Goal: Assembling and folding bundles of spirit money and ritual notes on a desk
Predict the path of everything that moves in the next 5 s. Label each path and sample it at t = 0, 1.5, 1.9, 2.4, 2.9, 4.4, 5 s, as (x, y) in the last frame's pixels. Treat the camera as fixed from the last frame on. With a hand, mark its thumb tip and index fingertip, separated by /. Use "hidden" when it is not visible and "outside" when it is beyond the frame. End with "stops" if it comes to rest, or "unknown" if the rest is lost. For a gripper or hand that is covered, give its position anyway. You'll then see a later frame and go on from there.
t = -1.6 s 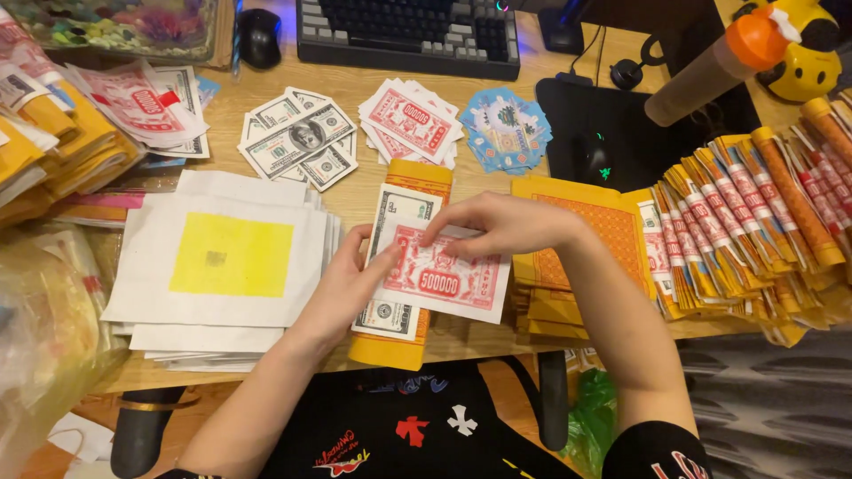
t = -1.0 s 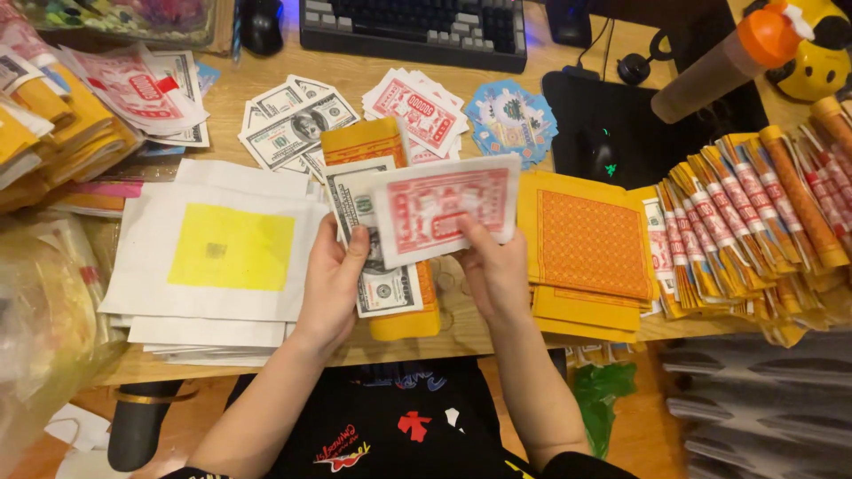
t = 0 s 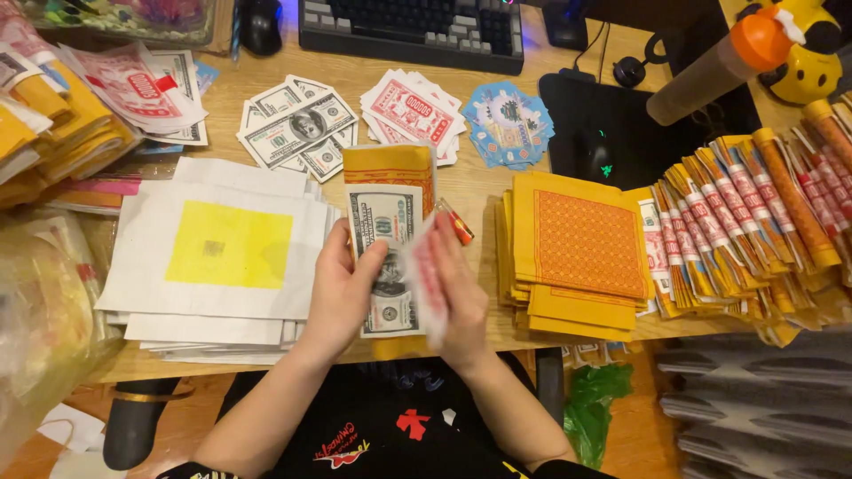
folded yellow joss paper bundle with dollar note: (390, 250) (401, 282) (418, 296) (402, 281) (421, 237) (398, 242) (429, 253)
red and white 500000 note: (426, 277) (405, 284) (419, 296) (408, 284) (452, 257) (406, 256) (435, 261)
left hand: (377, 239)/(377, 221) (395, 257)/(405, 245) (415, 275)/(423, 255) (396, 258)/(401, 240) (450, 294)/(433, 275) (369, 224)/(388, 208) (413, 263)/(420, 232)
right hand: (417, 266)/(430, 233) (445, 261)/(449, 257) (443, 266)/(426, 263) (478, 278)/(477, 237) (439, 272)/(454, 258) (417, 273)/(412, 267) (463, 248)/(454, 238)

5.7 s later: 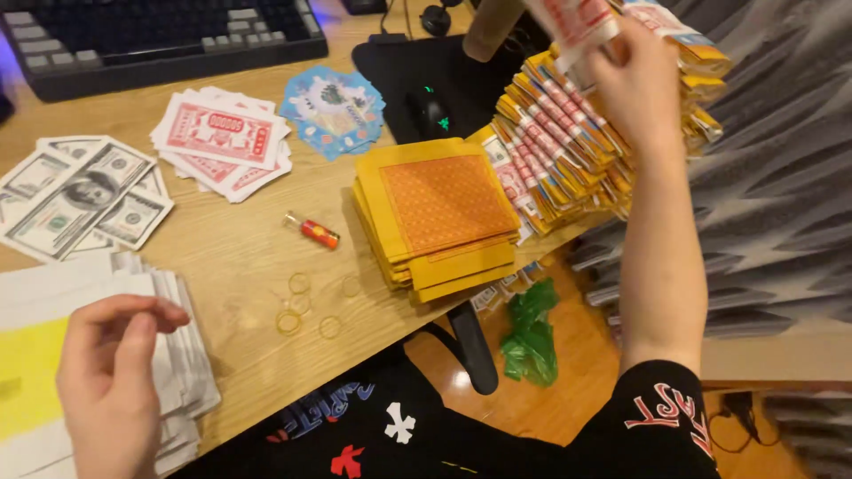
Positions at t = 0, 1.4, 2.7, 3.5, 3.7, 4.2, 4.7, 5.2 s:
yellow joss paper with orange pattern: (439, 200) (439, 200) (431, 199) (202, 196) (193, 199) (266, 202) (238, 277) (263, 172)
white joss paper with yellow square: (27, 373) (27, 373) (22, 369) (199, 223) (190, 226) (227, 265) (230, 335) (310, 258)
left hand: (142, 314)/(148, 308) outside (45, 439)/(33, 370) (254, 277)/(191, 213) (258, 296)/(200, 220) (230, 278)/(158, 220) (198, 325)/(208, 314) (166, 338)/(168, 261)
right hand: (596, 61)/(595, 56) (460, 245)/(452, 217) (461, 240)/(444, 208) (287, 284)/(264, 229) (280, 293)/(254, 238) (296, 271)/(299, 209) (367, 291)/(294, 246) (371, 218)/(368, 181)

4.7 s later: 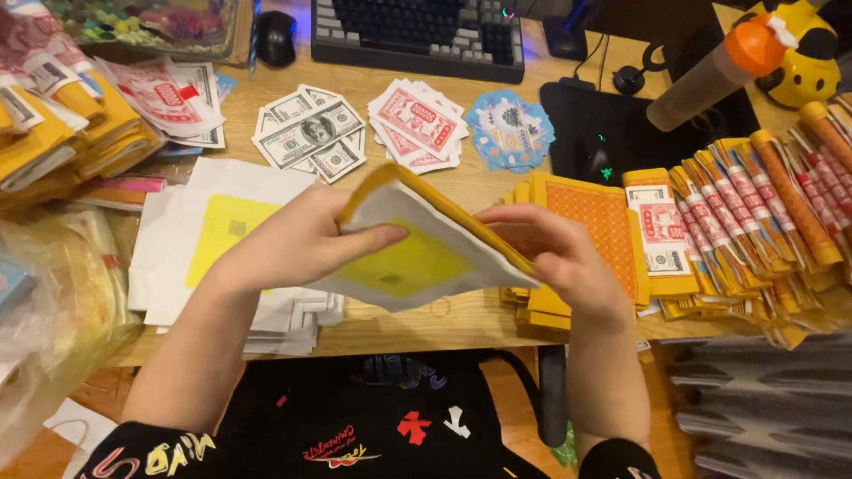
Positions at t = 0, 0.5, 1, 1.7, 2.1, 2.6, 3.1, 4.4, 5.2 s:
yellow joss paper with orange pattern: (446, 213) (477, 149) (466, 289) (451, 259) (451, 258) (471, 250) (463, 250) (413, 235) (391, 223)
white joss paper with yellow square: (415, 255) (477, 231) (512, 332) hidden hidden hidden hidden hidden hidden
imitation 100 dollar note: (309, 134) (309, 134) (309, 134) (309, 134) (309, 134) (327, 125) (330, 112) (412, 242) (386, 238)
blue ritual note: (509, 129) (509, 129) (509, 129) (509, 129) (509, 129) (509, 129) (509, 129) (509, 129) (521, 99)
left hand: (401, 237)/(406, 234) (372, 238)/(387, 187) (375, 275)/(418, 275) (443, 278)/(446, 237) (458, 264)/(445, 232) (331, 148)/(322, 117) (318, 119)/(313, 105) (407, 249)/(404, 222) (377, 245)/(383, 225)
right hand: (542, 264)/(478, 213) (530, 222)/(539, 191) (537, 273)/(521, 258) (546, 220)/(486, 193) (458, 248)/(457, 233) (474, 232)/(467, 225) (461, 227)/(456, 224) (486, 125)/(486, 121) (532, 109)/(533, 116)

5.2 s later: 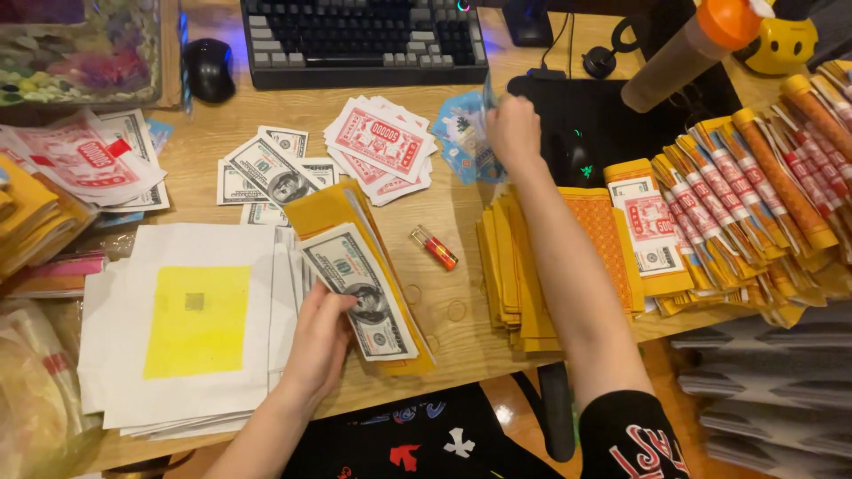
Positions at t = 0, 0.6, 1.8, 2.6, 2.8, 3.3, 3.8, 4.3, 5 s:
yellow joss paper with orange pattern: (362, 273) (357, 277) (324, 277) (335, 313) (349, 311) (377, 300) (362, 310) (379, 324) (394, 344)
imitation 100 dollar note: (359, 293) (351, 305) (316, 286) (325, 325) (340, 328) (377, 323) (369, 332) (379, 348) (387, 366)
blue ritual note: (489, 101) (388, 276) hidden hidden hidden hidden hidden hidden hidden
red and white 500000 note: (379, 140) (379, 140) (352, 150) (365, 314) (369, 321) (387, 337) (376, 326) (386, 340) (398, 356)
left hand: (350, 301)/(354, 275) (352, 303)/(352, 256) (310, 288)/(309, 248) (310, 295)/(325, 271) (332, 303)/(346, 277) (375, 326)/(370, 284) (358, 309)/(355, 271) (371, 322)/(388, 292) (380, 332)/(394, 309)
right hand: (501, 113)/(503, 119) (388, 292)/(368, 266) (413, 220)/(360, 187) (384, 422)/(345, 361) (412, 396)/(377, 352) (392, 337)/(406, 300) (409, 320)/(407, 313) (423, 302)/(419, 298) (454, 325)/(433, 319)

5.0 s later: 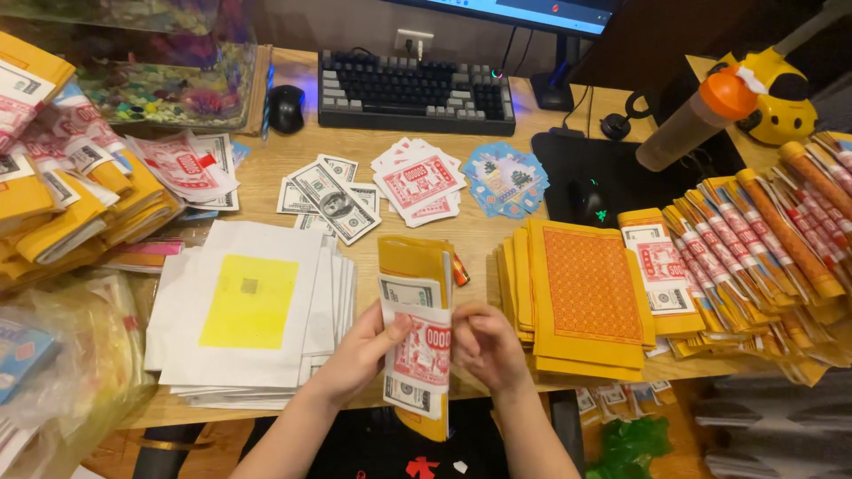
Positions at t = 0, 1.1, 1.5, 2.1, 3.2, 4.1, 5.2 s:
yellow joss paper with orange pattern: (417, 335) (383, 276) (395, 294) (428, 303) (392, 252) (397, 260) hidden
imitation 100 dollar note: (411, 342) hidden hidden hidden (388, 267) (403, 275) hidden
red and white 500000 note: (419, 347) (416, 265) (416, 264) (425, 277) (400, 274) (401, 285) hidden
left hand: (407, 321)/(419, 306) (398, 318)/(393, 352) (265, 361)/(323, 311) (284, 334)/(330, 288) (382, 230)/(388, 219) (390, 249)/(395, 218) unknown
right hand: (472, 323)/(454, 313) (419, 290)/(416, 275) (420, 301)/(419, 296) (442, 329)/(440, 292) (414, 290)/(411, 292) (416, 266)/(417, 260) (457, 315)/(440, 302)

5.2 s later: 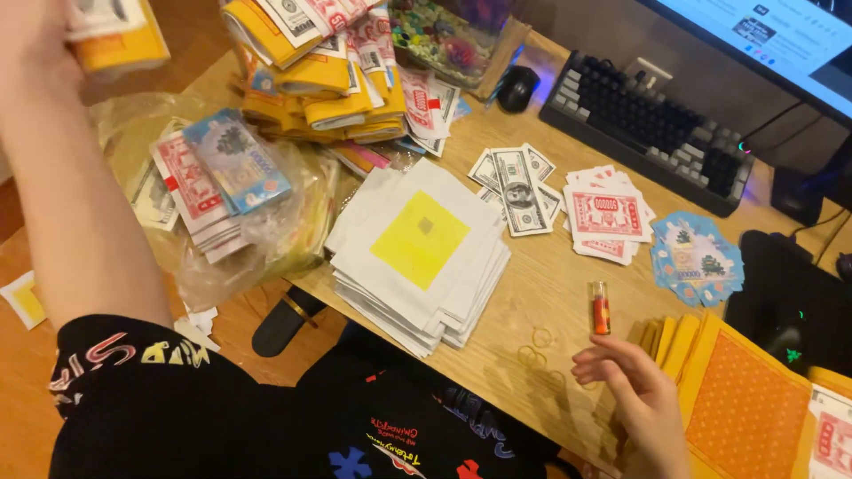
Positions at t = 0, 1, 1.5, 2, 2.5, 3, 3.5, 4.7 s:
yellow joss paper with orange pattern: hidden (225, 66) (244, 80) hidden hidden hidden hidden hidden
red and white 500000 note: hidden (225, 66) (244, 70) hidden hidden hidden hidden hidden
yellow joss paper with orange pattern: (745, 406) (745, 406) (745, 406) (745, 406) (750, 421) (768, 429) (779, 410) (747, 339)
white joss paper with yellow square: (419, 239) (419, 239) (419, 239) (419, 239) (430, 243) (441, 247) (559, 290) (623, 355)
right hand: (605, 363)/(591, 341) (583, 375)/(565, 354) (669, 394)/(655, 369) (804, 438)/(799, 444) (777, 440)/(800, 458) (814, 454)/(813, 460) (838, 432)/outside (684, 398)/(705, 369)

